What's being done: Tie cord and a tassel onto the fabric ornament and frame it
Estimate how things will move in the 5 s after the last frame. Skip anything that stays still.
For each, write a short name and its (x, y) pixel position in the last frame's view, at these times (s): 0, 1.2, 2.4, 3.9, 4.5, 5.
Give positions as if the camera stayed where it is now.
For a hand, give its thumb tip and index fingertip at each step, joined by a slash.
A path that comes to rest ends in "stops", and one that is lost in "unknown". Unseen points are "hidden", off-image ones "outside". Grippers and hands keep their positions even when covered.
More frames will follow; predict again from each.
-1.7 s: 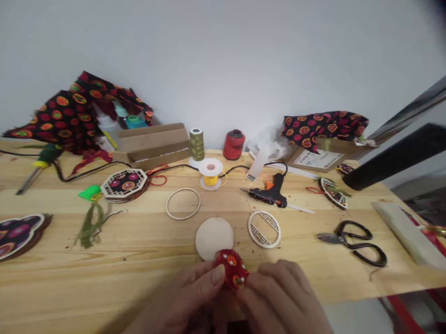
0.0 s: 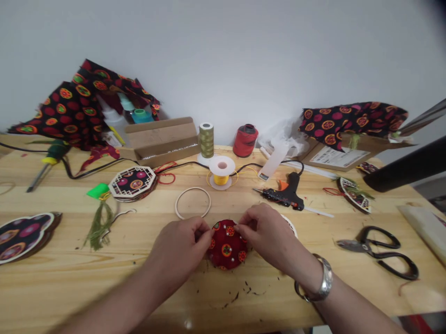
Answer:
left hand: (211, 229)/(212, 241) (210, 231)/(209, 240) (219, 252)/(220, 213) (218, 251)/(236, 230) (214, 253)/(237, 241) (213, 254)/(238, 238)
right hand: (240, 226)/(241, 231) (240, 225)/(240, 222) (247, 247)/(235, 220) (258, 256)/(243, 239) (257, 254)/(246, 243) (237, 265)/(233, 226)

